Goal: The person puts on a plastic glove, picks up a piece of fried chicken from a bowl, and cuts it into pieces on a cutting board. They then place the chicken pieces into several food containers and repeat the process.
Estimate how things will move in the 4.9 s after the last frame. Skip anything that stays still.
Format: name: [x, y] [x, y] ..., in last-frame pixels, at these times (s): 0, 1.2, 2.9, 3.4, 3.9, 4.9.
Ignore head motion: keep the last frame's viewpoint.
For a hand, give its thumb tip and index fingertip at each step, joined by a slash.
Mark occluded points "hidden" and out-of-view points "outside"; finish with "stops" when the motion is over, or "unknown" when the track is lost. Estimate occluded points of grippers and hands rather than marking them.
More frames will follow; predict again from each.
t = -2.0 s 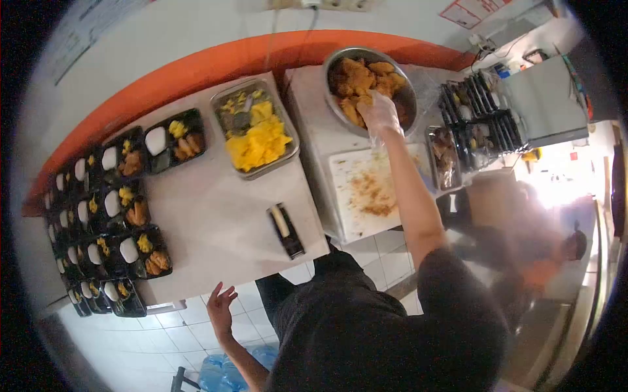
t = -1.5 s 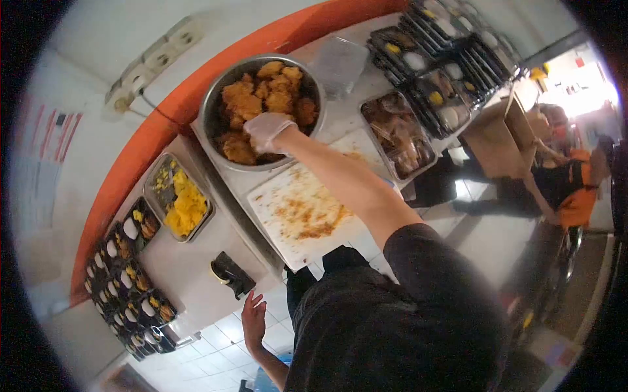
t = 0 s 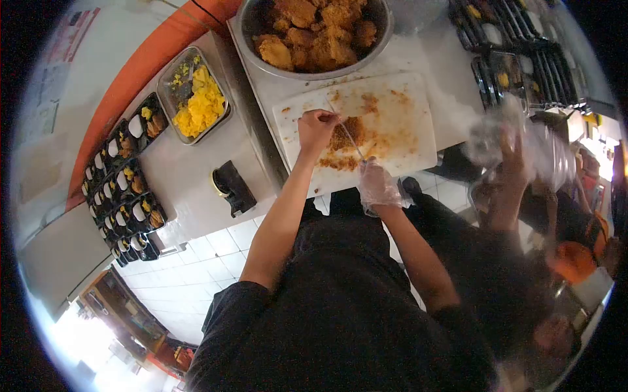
blue kitchen knife: [350, 140] [344, 134] [364, 115] stops
fried chicken cutlet: [344, 134] [344, 134] [347, 134] [300, 141] [98, 173] [99, 181]
left hand: [340, 112]/[333, 117] [331, 106]/[323, 107] [245, 227]/[247, 220] [207, 249]/[212, 245] [231, 270]/[237, 267] [242, 271]/[249, 268]
right hand: [362, 163]/[370, 165] [356, 163]/[361, 158] [352, 135]/[353, 116] [288, 131]/[294, 117] [96, 174]/[96, 171] [101, 187]/[96, 177]

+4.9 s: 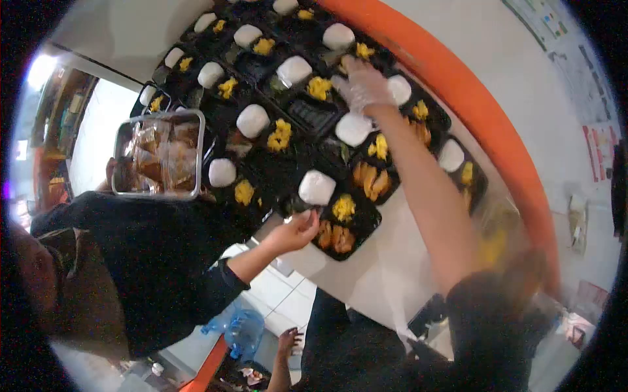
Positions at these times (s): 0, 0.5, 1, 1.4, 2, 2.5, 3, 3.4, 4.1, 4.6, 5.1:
blue kitchen knife: [490, 346] [490, 346] [490, 346] [490, 346] [490, 346] [477, 353] [473, 337] [473, 339] [478, 343] stops
fried chicken cutlet: hidden hidden hidden [513, 307] [475, 336] stops
left hand: [294, 327]/[297, 325] [321, 327]/[324, 325] [372, 356]/[366, 346] [371, 360]/[366, 350] [443, 357]/[446, 346] [481, 336]/[482, 331] [484, 324]/[481, 321] [481, 324]/[477, 322] [489, 327]/[485, 325] stops
right hand: [339, 78]/[353, 58] [494, 305]/[494, 296] [469, 346]/[473, 343] [517, 312]/[523, 305] [480, 345]/[487, 341] [470, 359]/[469, 359] [461, 346]/[460, 345] [464, 350]/[458, 353] [471, 352]/[467, 353] [478, 352]/[474, 352] [472, 348]/[470, 348]

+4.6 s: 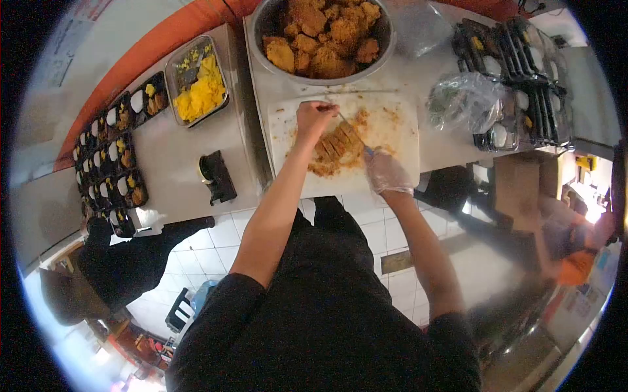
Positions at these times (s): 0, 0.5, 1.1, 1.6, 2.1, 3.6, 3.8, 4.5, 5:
blue kitchen knife: [355, 135] [355, 137] [368, 131] stops
fried chicken cutlet: [339, 143] [339, 143] [326, 150] [332, 146] [119, 157] [102, 169] [102, 169] hidden hidden
left hand: [337, 106]/[331, 110] [334, 107]/[331, 113] [252, 207]/[252, 196] [203, 227]/[206, 220] [161, 251]/[164, 244] [182, 258]/[189, 252] [208, 259]/[213, 254] [282, 109]/[276, 86] [298, 156]/[295, 137]
right hand: [364, 152]/[374, 158] [367, 155]/[376, 156] [315, 160]/[324, 133] [331, 143]/[337, 130] [109, 164]/[110, 152] [106, 169]/[108, 158] [202, 98]/[214, 88] [307, 14]/[301, 10] [285, 15]/outside

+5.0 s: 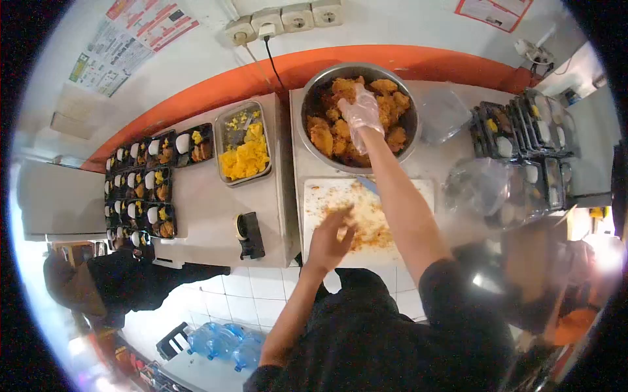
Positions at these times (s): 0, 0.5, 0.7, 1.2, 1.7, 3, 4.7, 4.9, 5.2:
blue kitchen knife: [371, 185] [371, 185] [371, 185] [393, 203] [351, 223] [361, 212] [390, 207] stops
fried chicken cutlet: hidden [370, 108] [373, 200] [361, 213] [361, 213] [361, 213] [360, 221] [385, 227] [359, 223]
left hand: [352, 226]/[351, 210] [298, 285]/[286, 267] [311, 267]/[304, 247] [332, 231]/[332, 218] [352, 200]/[341, 206] [360, 191]/[352, 193] [260, 276]/[258, 267] [238, 275]/[237, 268] [190, 272]/[191, 267]
right hand: [345, 98]/[361, 83] [359, 122]/[371, 97] [366, 199]/[377, 171] [414, 218]/[420, 210] [369, 238]/[376, 242] [375, 236]/[381, 234] [357, 227]/[357, 211] [375, 221]/[379, 208] [362, 221]/[371, 216]

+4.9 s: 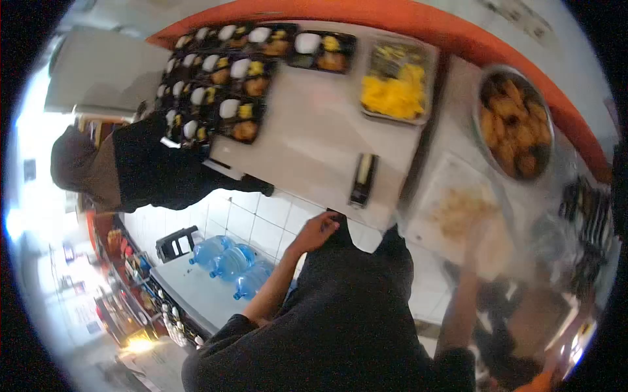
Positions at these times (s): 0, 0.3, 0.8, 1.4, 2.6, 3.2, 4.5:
fried chicken cutlet: [478, 230] [472, 218] [286, 108] [210, 112] stops
left hand: [337, 223]/[335, 212] [262, 194]/[264, 187] [240, 195]/[243, 189] [234, 225]/[238, 224] [277, 262]/[275, 250] [256, 242]/[257, 240] [227, 220]/[230, 219]
right hand: [473, 220]/[483, 211] [482, 220]/[488, 219] [263, 113]/[267, 99] [197, 119]/[197, 107] [458, 218]/[463, 206] [268, 127]/[278, 117] [193, 108]/[195, 100]

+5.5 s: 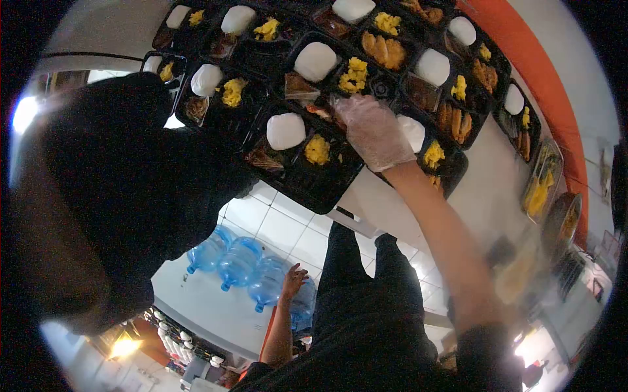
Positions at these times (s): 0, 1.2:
right hand: [353, 120]/[344, 101] [338, 124]/[324, 108]

